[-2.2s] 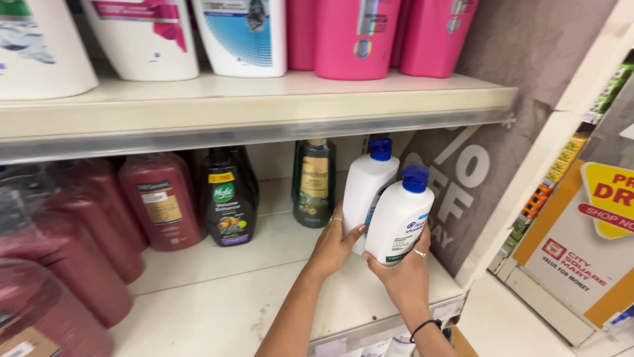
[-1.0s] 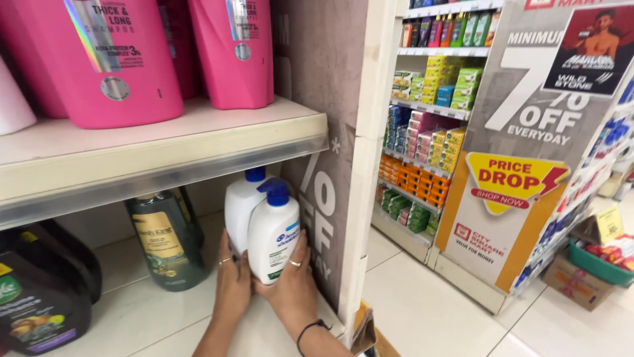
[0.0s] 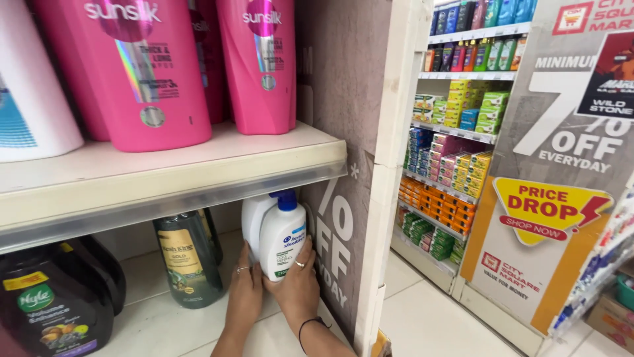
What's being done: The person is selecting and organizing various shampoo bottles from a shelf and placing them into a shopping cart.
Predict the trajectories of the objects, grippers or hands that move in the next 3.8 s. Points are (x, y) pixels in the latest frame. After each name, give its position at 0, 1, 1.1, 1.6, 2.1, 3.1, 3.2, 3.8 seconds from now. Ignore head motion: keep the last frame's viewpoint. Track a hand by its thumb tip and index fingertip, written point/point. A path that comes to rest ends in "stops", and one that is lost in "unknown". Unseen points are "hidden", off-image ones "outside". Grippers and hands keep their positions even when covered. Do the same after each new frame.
left hand: (255, 267)/(241, 245) (243, 270)/(238, 253) (233, 270)/(219, 250) outside unknown
right hand: (259, 270)/(310, 238) (261, 304)/(286, 262) (257, 307)/(265, 277) outside unknown

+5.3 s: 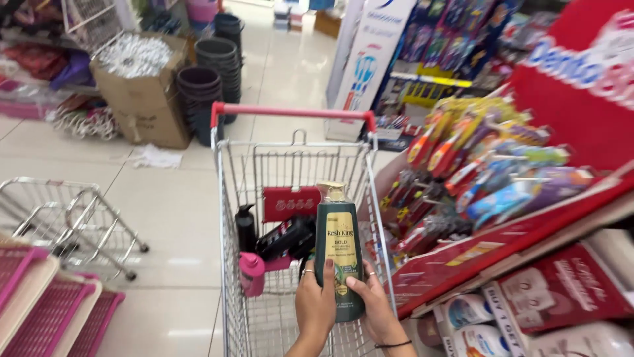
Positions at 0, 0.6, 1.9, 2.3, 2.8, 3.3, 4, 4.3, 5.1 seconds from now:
dark green Kesh King bottle with gold pump: (339, 256) (625, 304) outside hidden outside hidden hidden hidden hidden
left hand: (329, 261)/(321, 263) outside/(625, 313) unknown
right hand: (350, 279)/(351, 259) outside unknown

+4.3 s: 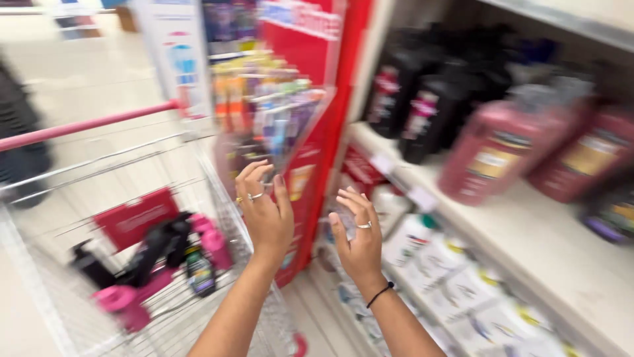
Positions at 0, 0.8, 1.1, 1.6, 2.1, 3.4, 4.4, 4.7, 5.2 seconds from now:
pink Sunsilk pump bottle: (124, 307) (124, 307) (117, 306) (127, 293) (131, 255) (423, 174) outside outside outside
pink Sunsilk pump bottle: (216, 250) (216, 250) (209, 250) (215, 243) (199, 232) (502, 239) outside outside outside
left hand: (281, 179)/(270, 167) (131, 280)/(117, 279) (146, 299)/(106, 319) (142, 287)/(108, 303) (145, 245)/(122, 254) (467, 181)/(427, 153) outside outside outside
right hand: (333, 216)/(341, 201) (201, 255)/(207, 249) (205, 259)/(219, 240) (201, 250)/(220, 239) (190, 241)/(205, 232) (489, 244)/(524, 234) outside outside outside

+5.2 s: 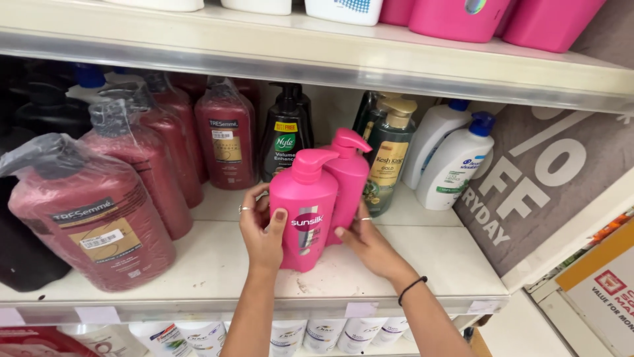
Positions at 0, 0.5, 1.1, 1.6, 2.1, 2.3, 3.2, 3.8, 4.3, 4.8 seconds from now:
dark green Kesh King bottle with gold pump: (386, 162) (385, 157) (405, 166) (412, 157) (407, 159) (410, 159) stops
dark green Kesh King bottle with gold pump: (369, 131) (369, 131) (369, 131) (369, 131) (378, 134) (386, 142) (456, 142) stops
dark green Kesh King bottle with gold pump: hidden hidden (363, 127) (363, 127) hidden hidden (388, 134) (391, 125) (402, 132) (397, 142)
left hand: (283, 208)/(274, 188) (265, 214)/(254, 195) (331, 209)/(303, 194) (397, 184)/(375, 166) (373, 160)/(348, 146) (375, 163)/(349, 149) (371, 168)/(367, 168) (364, 148)/(348, 140) (372, 155)/(364, 143) (361, 168)/(360, 168)
right hand: (338, 231)/(353, 189) (357, 202)/(407, 175) (363, 197)/(425, 180) (394, 184)/(431, 175) (381, 193)/(440, 174) (381, 196)/(443, 176) (384, 196)/(444, 177) (383, 199)/(444, 178) (381, 200)/(442, 178) (380, 198)/(439, 177)

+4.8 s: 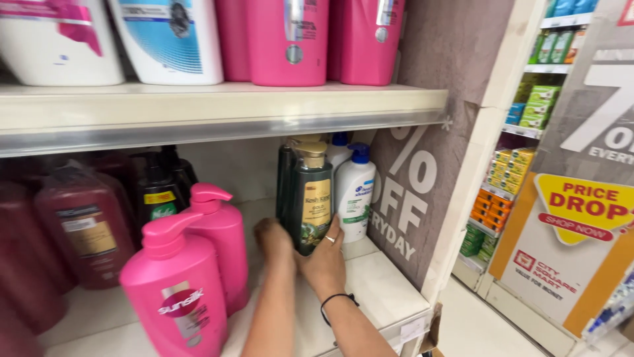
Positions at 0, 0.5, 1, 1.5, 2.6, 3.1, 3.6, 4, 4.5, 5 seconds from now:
pink Sunsilk pump bottle: (176, 296) (176, 296) (174, 310) (182, 297) (241, 244) (255, 229) stops
pink Sunsilk pump bottle: (221, 250) (221, 250) (217, 248) (233, 243) (265, 201) (238, 192) stops
left hand: (275, 222)/(275, 221) (242, 295)/(234, 280) (210, 316)/(127, 301) (217, 302)/(155, 283) (258, 283)/(231, 249) (270, 261)/(231, 225) (273, 258)/(233, 229) (245, 262)/(226, 231) (214, 263)/(206, 242) (70, 343)/(54, 318)
right hand: (290, 250)/(341, 212) (250, 283)/(260, 244) (220, 311)/(234, 250) (230, 308)/(250, 255) (274, 243)/(281, 223) (275, 234)/(279, 220) (270, 258)/(285, 232) (258, 269)/(266, 267) (245, 293)/(252, 283) (160, 341)/(173, 322)

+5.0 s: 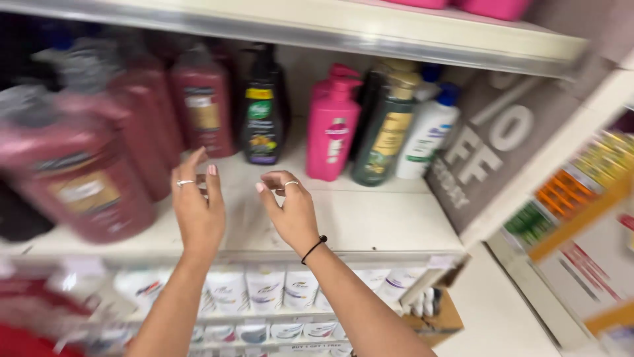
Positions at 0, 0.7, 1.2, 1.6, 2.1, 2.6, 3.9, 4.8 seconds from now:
black Nyle shampoo bottle: hidden hidden outside outside outside outside hidden (253, 169)
right hand: (258, 187)/(265, 179) outside outside outside outside outside unknown

